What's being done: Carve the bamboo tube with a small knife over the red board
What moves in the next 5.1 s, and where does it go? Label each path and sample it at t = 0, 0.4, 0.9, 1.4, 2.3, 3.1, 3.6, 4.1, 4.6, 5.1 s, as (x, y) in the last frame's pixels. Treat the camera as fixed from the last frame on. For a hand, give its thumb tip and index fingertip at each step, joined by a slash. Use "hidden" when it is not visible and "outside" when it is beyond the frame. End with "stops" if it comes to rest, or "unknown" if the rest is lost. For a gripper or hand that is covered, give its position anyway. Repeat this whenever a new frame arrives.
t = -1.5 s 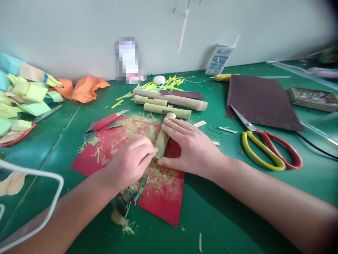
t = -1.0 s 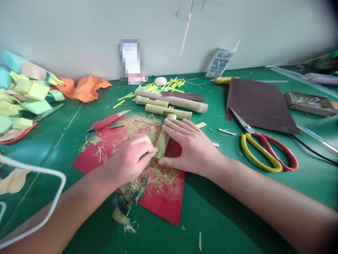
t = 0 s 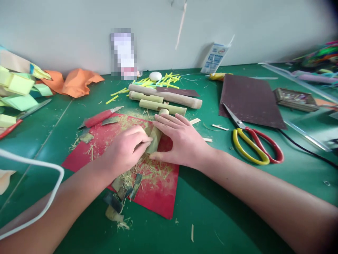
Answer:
small folded piece of sandpaper: (149, 143) (147, 144) (146, 153) (149, 145) (147, 152) (145, 155) (149, 142) (148, 147) (145, 152) (149, 144)

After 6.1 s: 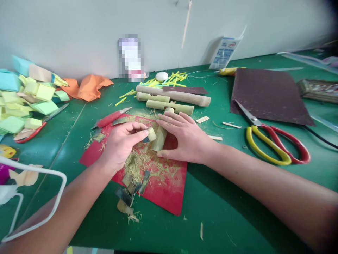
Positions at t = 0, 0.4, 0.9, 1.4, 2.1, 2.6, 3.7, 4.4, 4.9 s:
short green bamboo tube with a stub: (161, 134) (161, 134) (162, 133) (166, 134) (166, 141) (167, 141) stops
small folded piece of sandpaper: (149, 135) (148, 140) (149, 148) (155, 156) (161, 169) (164, 169) (168, 161) (172, 167) (172, 159)
left hand: (149, 131)/(148, 129) (150, 141)/(154, 138) (150, 147)/(158, 147) (153, 151)/(162, 152) (162, 166)/(169, 165) (163, 166)/(170, 162) (169, 162)/(174, 155) (169, 164)/(174, 160) (170, 162)/(174, 159)
right hand: (159, 154)/(155, 121) (159, 154)/(155, 121) (161, 154)/(158, 121) (168, 154)/(159, 130) (175, 167)/(159, 133) (174, 169)/(158, 136) (177, 168)/(163, 135) stops

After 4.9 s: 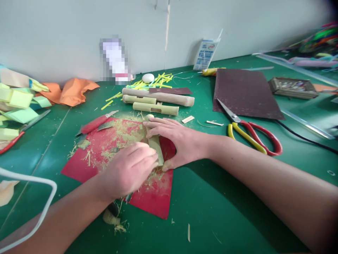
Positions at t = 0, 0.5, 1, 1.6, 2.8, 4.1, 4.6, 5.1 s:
short green bamboo tube with a stub: (154, 142) (154, 142) (153, 143) (153, 144) (151, 142) hidden (150, 143) (148, 145)
small folded piece of sandpaper: (156, 162) (156, 160) (158, 171) (157, 172) hidden hidden hidden hidden
left hand: (155, 165)/(159, 161) (155, 163)/(159, 162) (156, 165)/(161, 165) (155, 168)/(159, 169) (153, 168)/(158, 167) (151, 164)/(156, 163) (152, 164)/(158, 163) (150, 166)/(156, 165)

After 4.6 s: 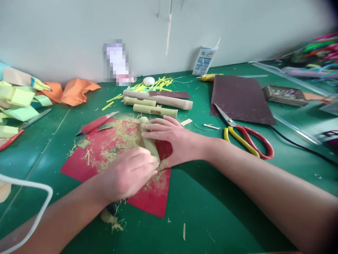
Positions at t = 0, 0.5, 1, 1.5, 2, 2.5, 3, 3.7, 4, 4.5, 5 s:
short green bamboo tube with a stub: (149, 143) (148, 144) (149, 145) (149, 149) (147, 141) (150, 147) (150, 147) (153, 155) (153, 153) (151, 150) (151, 145)
small folded piece of sandpaper: hidden hidden (148, 160) (145, 150) (155, 166) (154, 170) (156, 165) (151, 153) (152, 158) (152, 163) (153, 167)
left hand: (152, 162)/(157, 162) (150, 165)/(155, 164) (147, 161)/(153, 161) (148, 156)/(152, 155) (150, 166)/(157, 165) (153, 171)/(159, 171) (152, 164)/(159, 164) (149, 158)/(156, 155) (151, 164)/(158, 162) (151, 173)/(161, 171) (148, 165)/(157, 161)
right hand: (160, 166)/(141, 135) (157, 169)/(138, 139) (157, 168)/(135, 141) (157, 169)/(137, 140) (159, 172)/(141, 139) (164, 179)/(141, 134) (164, 179)/(141, 128) (163, 178)/(141, 129) (162, 178)/(141, 132) (164, 180)/(141, 132) (162, 168)/(143, 126)

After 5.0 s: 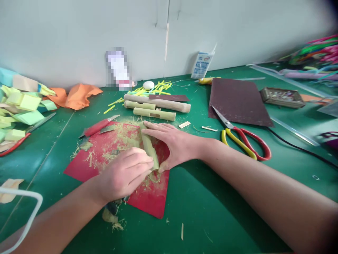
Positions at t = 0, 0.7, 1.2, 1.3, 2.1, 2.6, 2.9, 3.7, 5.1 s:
small folded piece of sandpaper: (152, 169) hidden hidden hidden hidden hidden (150, 157) hidden hidden
left hand: (147, 166)/(156, 163) (149, 163)/(156, 161) (149, 167)/(158, 165) (149, 162)/(156, 160) (148, 161)/(155, 161) (154, 184)/(161, 187) (149, 160)/(155, 157) (150, 159)/(156, 158) (151, 164)/(157, 165)

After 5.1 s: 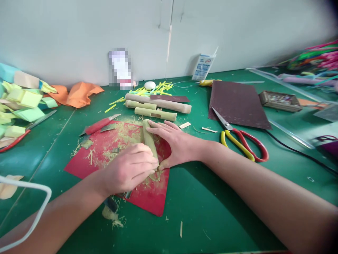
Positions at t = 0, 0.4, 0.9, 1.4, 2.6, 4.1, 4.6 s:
small folded piece of sandpaper: hidden (151, 157) (151, 153) (158, 171) hidden hidden hidden
left hand: (152, 163)/(158, 164) (149, 160)/(156, 158) (152, 157)/(158, 156) (154, 164)/(161, 163) (151, 151)/(156, 150) (151, 160)/(157, 161) (147, 151)/(152, 151)

